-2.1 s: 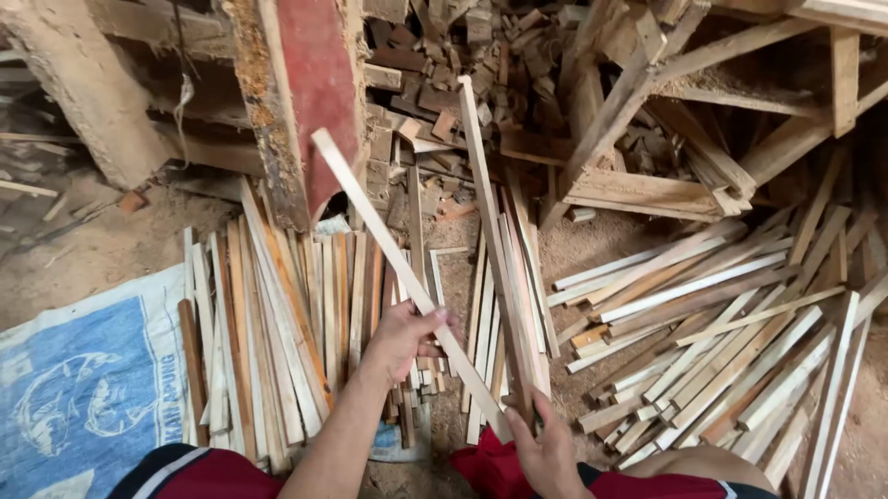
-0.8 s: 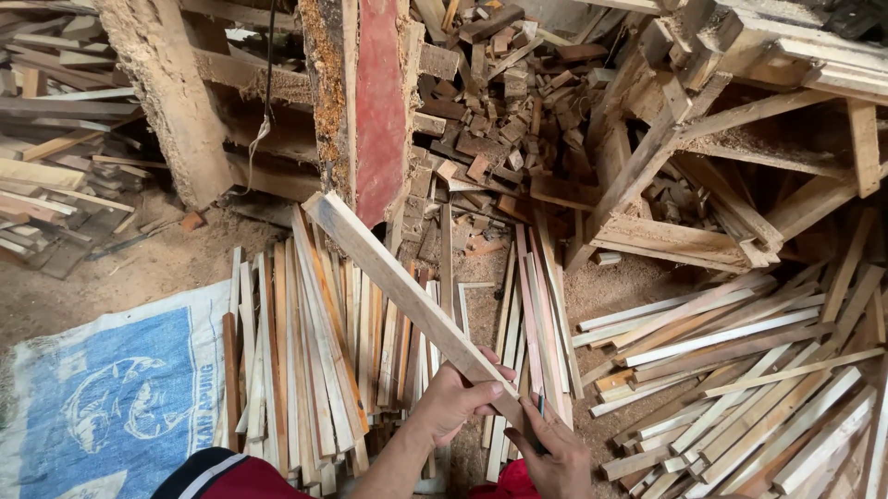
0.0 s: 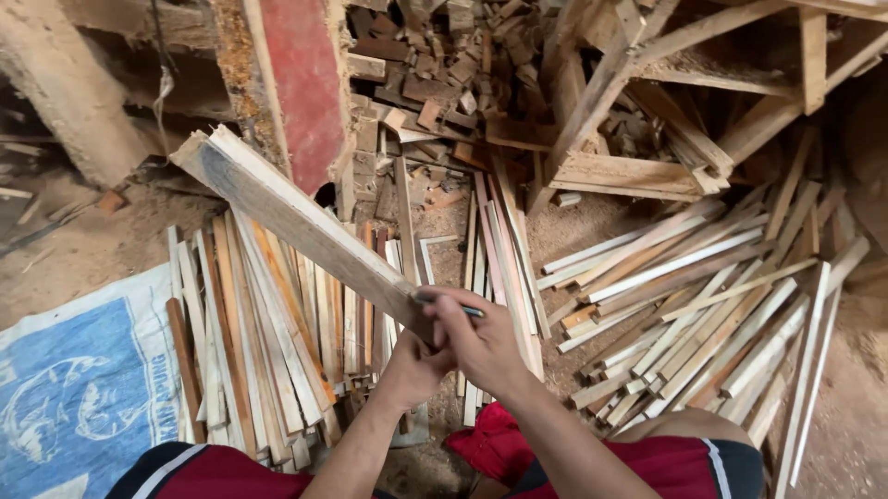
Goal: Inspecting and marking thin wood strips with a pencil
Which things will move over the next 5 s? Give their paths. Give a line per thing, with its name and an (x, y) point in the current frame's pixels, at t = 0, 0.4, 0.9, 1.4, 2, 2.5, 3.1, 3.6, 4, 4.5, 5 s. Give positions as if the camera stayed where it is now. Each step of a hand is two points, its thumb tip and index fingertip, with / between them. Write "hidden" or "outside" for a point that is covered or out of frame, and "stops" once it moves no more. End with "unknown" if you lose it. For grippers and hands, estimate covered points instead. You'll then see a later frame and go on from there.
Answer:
brown wood slat with dark-stained tip: (340, 261) (311, 251) (256, 266) (284, 292) (272, 292) (279, 270) (294, 290) (336, 282) (403, 299) (396, 283) (413, 304)
green pencil: (452, 306) (470, 320) (488, 328) (515, 320) (535, 329) (491, 330) (552, 335) (504, 360) (495, 308) (451, 315) (463, 289)
pale cream wood strip: (347, 245) (317, 233) (262, 248) (288, 276) (277, 276) (286, 253) (298, 272) (344, 268) (411, 283) (407, 256) (407, 265)
left hand: (466, 353)/(463, 329) (460, 350)/(457, 327) (417, 330)/(406, 303) (367, 301)/(351, 281) (374, 311)/(359, 287) (428, 333)/(421, 310) (394, 316)/(381, 291) (406, 319)/(401, 286) (469, 352)/(466, 311) (477, 372)/(473, 372) (484, 376)/(480, 377)
right hand: (441, 306)/(418, 294) (439, 311)/(421, 305) (467, 323)/(455, 320) (500, 315)/(488, 316) (525, 325)/(514, 326) (468, 329)/(453, 325) (531, 324)/(518, 320) (480, 367)/(477, 354) (474, 299)/(449, 281) (412, 307)/(388, 284) (437, 281)/(412, 279)

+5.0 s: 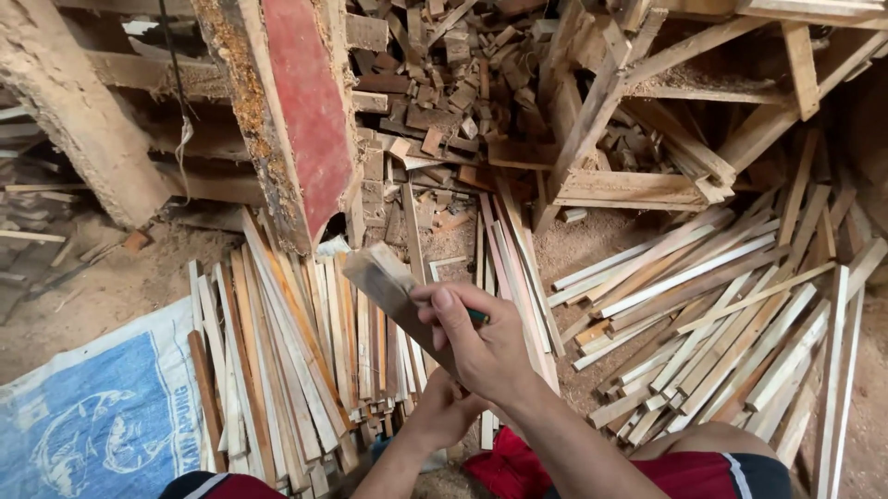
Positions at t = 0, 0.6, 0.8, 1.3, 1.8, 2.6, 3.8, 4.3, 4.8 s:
brown wood slat with dark-stained tip: (420, 327) (425, 334) (423, 339) (425, 342) (425, 335) (417, 331) (384, 315) (340, 306) (348, 313)
green pencil: (463, 312) (476, 314) (456, 296) (459, 303) (464, 293) (468, 322) (476, 339) (489, 346) (514, 378)
pale cream wood strip: (413, 288) (419, 302) (402, 276) (402, 284) (399, 271) (417, 306) (391, 300) (346, 290) (355, 299)
left hand: (493, 397)/(489, 399) (485, 397)/(477, 386) (498, 403)/(488, 395) (492, 402)/(478, 413) (495, 396)/(480, 403) (481, 386)/(476, 379) (472, 370)/(464, 354) (436, 350)/(428, 323) (402, 335)/(392, 290)
right hand: (438, 304)/(414, 303) (453, 306)/(430, 308) (425, 289)/(403, 284) (430, 296)/(408, 295) (433, 284)/(410, 273) (443, 315)/(428, 327) (456, 323)/(440, 334) (471, 335)/(460, 348) (489, 377)/(482, 377)

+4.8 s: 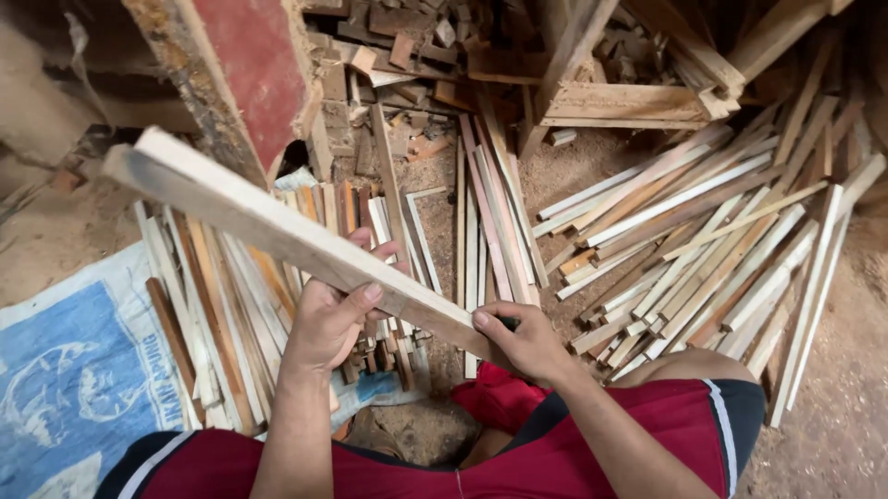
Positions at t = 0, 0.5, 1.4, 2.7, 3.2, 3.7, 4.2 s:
brown wood slat with dark-stained tip: (319, 259) (301, 305) (274, 248) (539, 145) (392, 157) (334, 248) (324, 253)
green pencil: (505, 322) (461, 337) (440, 365) hidden (519, 321) (495, 307) (501, 309)
pale cream wood strip: (326, 243) (306, 267) hidden hidden hidden hidden hidden
whitish wood strip: hidden hidden hidden (487, 232) (349, 230) (340, 235) (329, 239)
left hand: (381, 283)/(368, 231) (296, 288)/(294, 278) (302, 258)/(290, 232) (467, 287)/(454, 271) (425, 280)/(421, 249) (444, 307)/(443, 277) (424, 299)/(423, 268)
right hand: (478, 321)/(471, 321) (435, 338)/(429, 341) (410, 379)/(414, 354) (500, 280)/(509, 266) (491, 325)/(498, 290) (481, 340)/(485, 307) (484, 338)/(485, 311)

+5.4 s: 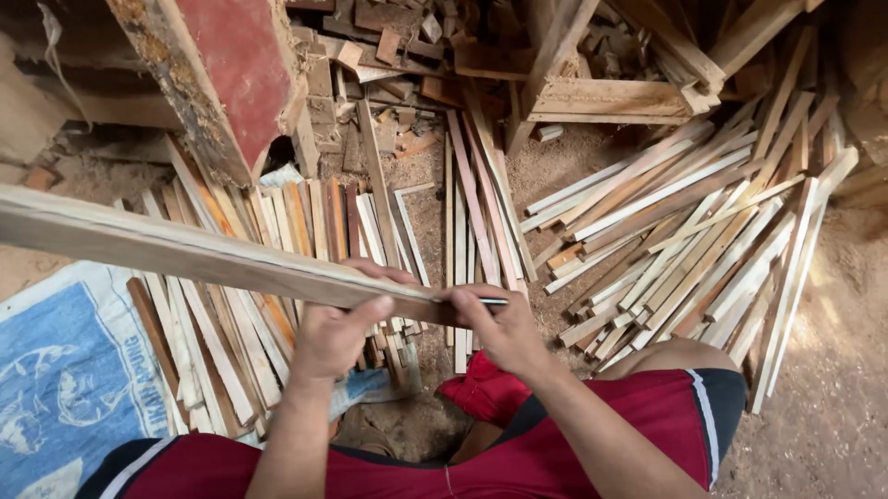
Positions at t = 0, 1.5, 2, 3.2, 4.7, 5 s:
brown wood slat with dark-stained tip: (236, 266) (297, 248) (251, 268) (394, 282) (368, 277) (351, 274)
green pencil: (479, 301) (438, 297) (539, 307) (411, 256) (463, 295) (491, 287)
whitish wood strip: (240, 248) (305, 231) (255, 250) (386, 252) (375, 261) (358, 259)
left hand: (397, 301)/(388, 277) (441, 326)/(417, 328) (367, 287)/(358, 267) (452, 322)/(444, 322) (426, 301)/(420, 272) (397, 283)/(389, 260)
right hand: (453, 297)/(441, 298) (419, 284)/(388, 278) (524, 292)/(504, 304) (402, 259)/(377, 249) (472, 279)/(453, 298) (488, 280)/(466, 281)

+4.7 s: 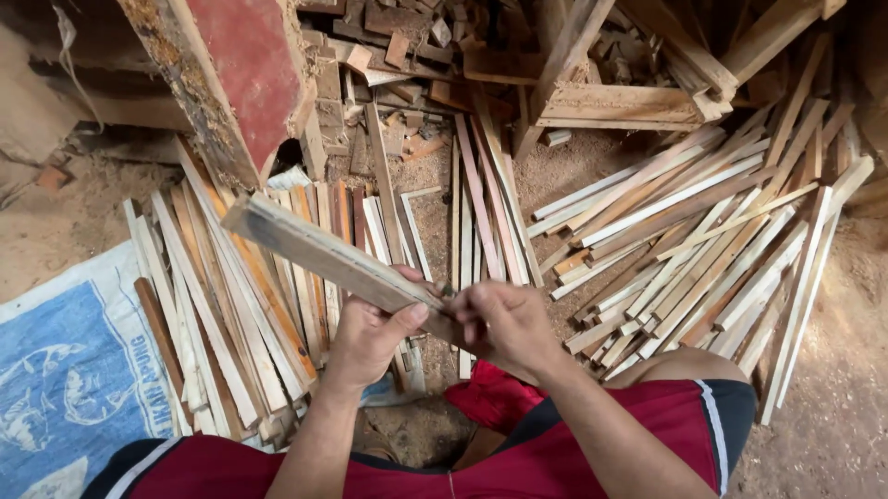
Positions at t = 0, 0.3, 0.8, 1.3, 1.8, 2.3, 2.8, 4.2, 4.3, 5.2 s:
brown wood slat with dark-stained tip: (368, 287) (351, 284) (310, 280) (294, 280) (198, 310) (216, 279) (468, 169) (367, 190) (353, 196) (295, 245)
green pencil: (465, 304) (493, 296) (508, 292) (454, 336) (272, 328) (340, 359) hidden hidden hidden (472, 318)
whitish wood strip: (375, 270) (357, 268) (315, 262) (301, 259) (204, 275) hidden hidden hidden hidden hidden
pinkish wood strip: (480, 205) (480, 205) (480, 205) (480, 205) (480, 205) (480, 205) (480, 205) (307, 225) (299, 233) (309, 221)
left hand: (427, 311)/(421, 282) (398, 292)/(390, 269) (354, 284)/(344, 259) (300, 274)/(300, 262) (199, 302)/(204, 303) (228, 290)/(233, 283) (452, 302)/(444, 276) (390, 296)/(379, 249) (392, 305)/(389, 274) (421, 319)/(419, 285)
right hand: (474, 287)/(454, 307) (491, 288)/(468, 290) (496, 284)/(479, 291) (430, 337)/(423, 349) (244, 347)/(249, 327) (310, 386)/(322, 336) (482, 281)/(495, 264) (452, 352)/(469, 307) (450, 350)/(466, 305) (445, 358)/(448, 316)

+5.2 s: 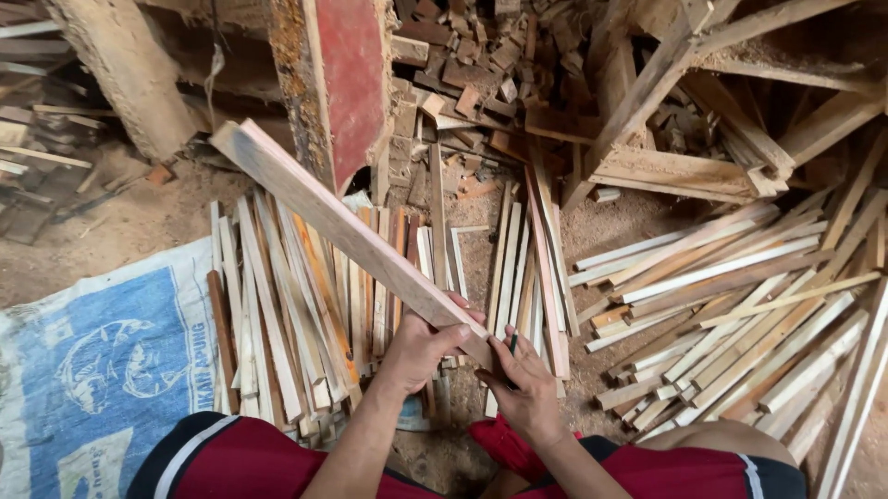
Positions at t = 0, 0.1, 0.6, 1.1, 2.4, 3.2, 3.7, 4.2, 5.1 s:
brown wood slat with dark-stained tip: (364, 252) (352, 254) (312, 263) (320, 260) (338, 285) (396, 289) (441, 299) (437, 309) (431, 296)
green pencil: (512, 344) (518, 360) (524, 338) (514, 332) (554, 336) (540, 337) (475, 269) (471, 270) (471, 282)
pinkish wood strip: (372, 236) (358, 238) (302, 247) (308, 244) (322, 273) (403, 276) (423, 252) (416, 262) (414, 256)
left hand: (466, 336)/(467, 304) (461, 331)/(459, 299) (451, 321)/(444, 293) (477, 340)/(469, 314) (426, 314)/(418, 294) (446, 312)/(437, 282) (497, 356)/(490, 361) (491, 361)/(484, 367) (495, 348)/(492, 338)
right hand: (481, 379)/(489, 338) (492, 361)/(518, 314) (510, 333)/(494, 329) (504, 324)/(484, 321) (537, 331)/(523, 340) (519, 333)/(523, 311) (457, 274)/(440, 255) (451, 275)/(434, 256) (456, 281)/(435, 265)

